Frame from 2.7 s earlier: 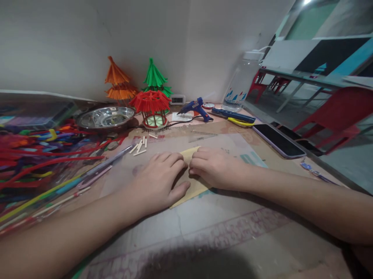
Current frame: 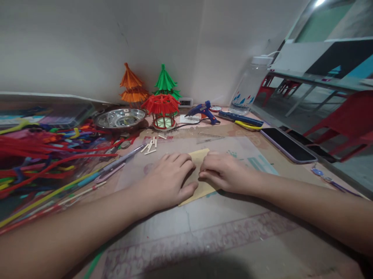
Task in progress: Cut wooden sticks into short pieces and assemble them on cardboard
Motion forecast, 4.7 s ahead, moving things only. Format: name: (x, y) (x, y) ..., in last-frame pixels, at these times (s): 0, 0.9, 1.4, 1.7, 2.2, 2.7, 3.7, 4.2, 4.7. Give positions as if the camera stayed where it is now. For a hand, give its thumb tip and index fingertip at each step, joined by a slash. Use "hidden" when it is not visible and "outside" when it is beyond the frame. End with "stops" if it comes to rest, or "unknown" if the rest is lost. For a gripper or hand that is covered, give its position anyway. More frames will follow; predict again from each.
short wooden stick: hidden (200, 165) (196, 168) (197, 170) (195, 169) (200, 169) (200, 173) (201, 165) (199, 165)
left hand: (195, 182)/(191, 175) (195, 170)/(194, 169) (192, 169)/(194, 164) (193, 170)/(194, 169) (194, 171)/(192, 173) (196, 176)/(200, 179) (193, 175)/(197, 183) (196, 193)/(205, 197) (196, 171)/(194, 176)
right hand: (196, 173)/(200, 177) (202, 164)/(198, 161) (198, 168)/(194, 169) (196, 172)/(199, 168) (196, 170)/(198, 170) (198, 161)/(198, 165) (196, 166)/(198, 171) (203, 156)/(201, 162) (197, 165)/(196, 164)

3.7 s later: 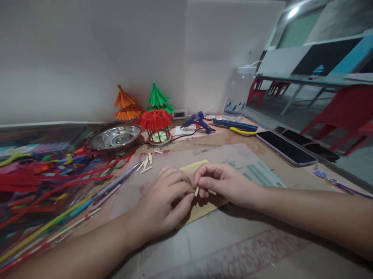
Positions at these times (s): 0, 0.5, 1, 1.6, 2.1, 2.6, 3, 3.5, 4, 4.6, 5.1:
yellow sandpaper sheet: (195, 192) (195, 192) (195, 192) (195, 192) (195, 192) (195, 192) (197, 205) (186, 219) (166, 214) (188, 204) (188, 204)
short wooden stick: (197, 191) (198, 182) (196, 181) (204, 162) (205, 162) (206, 162) (207, 161) (211, 160) (215, 169) (188, 165) (185, 175)
left hand: (191, 192)/(196, 200) (195, 214)/(204, 218) (193, 188)/(192, 192) (193, 197)/(196, 180) (193, 199)/(196, 182) (193, 198)/(197, 182) (195, 207)/(200, 192) (192, 206)/(190, 207) (182, 197)/(177, 198) (183, 177)/(185, 178) (187, 180)/(183, 180)
right hand: (192, 184)/(195, 188) (198, 173)/(198, 177) (193, 182)/(193, 180) (202, 163)/(203, 165) (197, 167)/(200, 169) (197, 166)/(201, 169) (203, 154)/(203, 162) (207, 150)/(208, 162) (212, 161)/(217, 172) (183, 155)/(192, 165) (177, 167)/(187, 174)

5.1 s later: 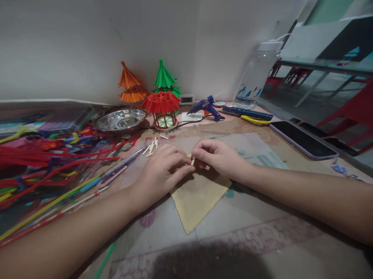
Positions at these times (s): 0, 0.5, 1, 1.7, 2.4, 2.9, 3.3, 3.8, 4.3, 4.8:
short wooden stick: (193, 161) (181, 160) (175, 147) (180, 149) (184, 151) (179, 143) (187, 126) (208, 147) (177, 111) hidden
scissors with red and yellow handles: (254, 119) (254, 119) (254, 119) (246, 114) (265, 91) (300, 29) (186, 116) (207, 136) (226, 125) (216, 133)
left hand: (194, 166)/(190, 166) (180, 159)/(185, 163) (177, 150)/(178, 151) (180, 152)/(181, 154) (182, 154)/(185, 158) (181, 145)/(184, 150) (195, 128)/(199, 134) (230, 146)/(218, 169) (174, 114)/(181, 114) (176, 124)/(187, 126)
right hand: (186, 152)/(194, 160) (200, 162)/(187, 168) (238, 267)/(234, 244) (248, 116)/(247, 117) (272, 95)/(269, 97) (303, 42)/(289, 49) (191, 132)/(186, 130) (193, 179)/(168, 131) (204, 139)/(205, 116) (200, 153)/(198, 123)

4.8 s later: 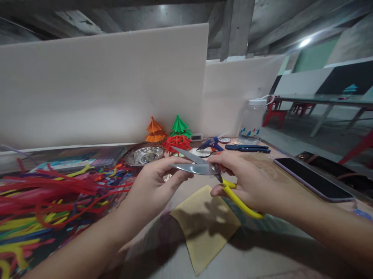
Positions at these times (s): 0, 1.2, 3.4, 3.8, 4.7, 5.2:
short wooden stick: hidden hidden hidden (199, 184) (206, 181) (206, 188)
scissors with red and yellow handles: (217, 175) (217, 177) (250, 158) (250, 159) (247, 162) (247, 162)
left hand: (190, 170)/(197, 171) (187, 172)/(194, 179) (191, 181)/(192, 185) (194, 183)/(196, 185) (201, 199)/(201, 191) (195, 215)/(202, 206)
right hand: (207, 190)/(205, 165) (211, 185)/(206, 168) (248, 155)/(252, 153) (217, 164)/(218, 164) (204, 178)/(200, 183) (208, 183)/(208, 188)

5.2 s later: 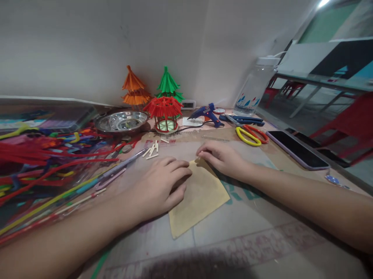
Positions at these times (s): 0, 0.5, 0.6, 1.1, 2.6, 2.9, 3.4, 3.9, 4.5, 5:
short wooden stick: (198, 157) (216, 166) (223, 172) (198, 164) hidden hidden hidden hidden hidden hidden
left hand: (184, 184)/(192, 175) (183, 184)/(191, 176) (183, 184)/(191, 176) (193, 193)/(198, 172) (193, 194)/(198, 173) (194, 197)/(198, 173) (195, 197)/(198, 174) (195, 198)/(199, 175) (195, 197)/(199, 174) (194, 194)/(200, 173)
right hand: (200, 153)/(199, 158) (211, 154)/(217, 167) (210, 157)/(215, 171) (199, 161)/(198, 164) (199, 164)/(202, 169) (199, 164)/(204, 168) (199, 164)/(205, 168) (198, 163)/(204, 168) stops

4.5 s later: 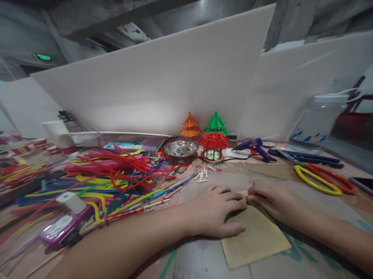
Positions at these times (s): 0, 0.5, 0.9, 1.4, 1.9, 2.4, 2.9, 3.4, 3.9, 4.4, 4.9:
short wooden stick: hidden hidden (254, 186) (250, 191) (240, 205) (240, 206) (243, 206) (241, 207) (256, 194) (263, 180) hidden
left hand: (248, 235)/(250, 211) (246, 231)/(251, 210) (243, 228)/(246, 207) (244, 214)/(241, 199) (243, 209)/(237, 207) (243, 207)/(237, 203) (239, 204)/(241, 203) (239, 205)/(236, 208) (240, 209)/(240, 213) (242, 201)/(242, 198) (260, 183)/(257, 175)
right hand: (248, 197)/(253, 204) (248, 197)/(251, 203) (252, 187)/(254, 185) (250, 190)/(251, 190) (247, 207)/(243, 209) (242, 210)/(241, 215) (243, 212)/(242, 217) (245, 206)/(243, 209) (253, 191)/(252, 195) (260, 174)/(261, 178) (276, 161)/(274, 166)

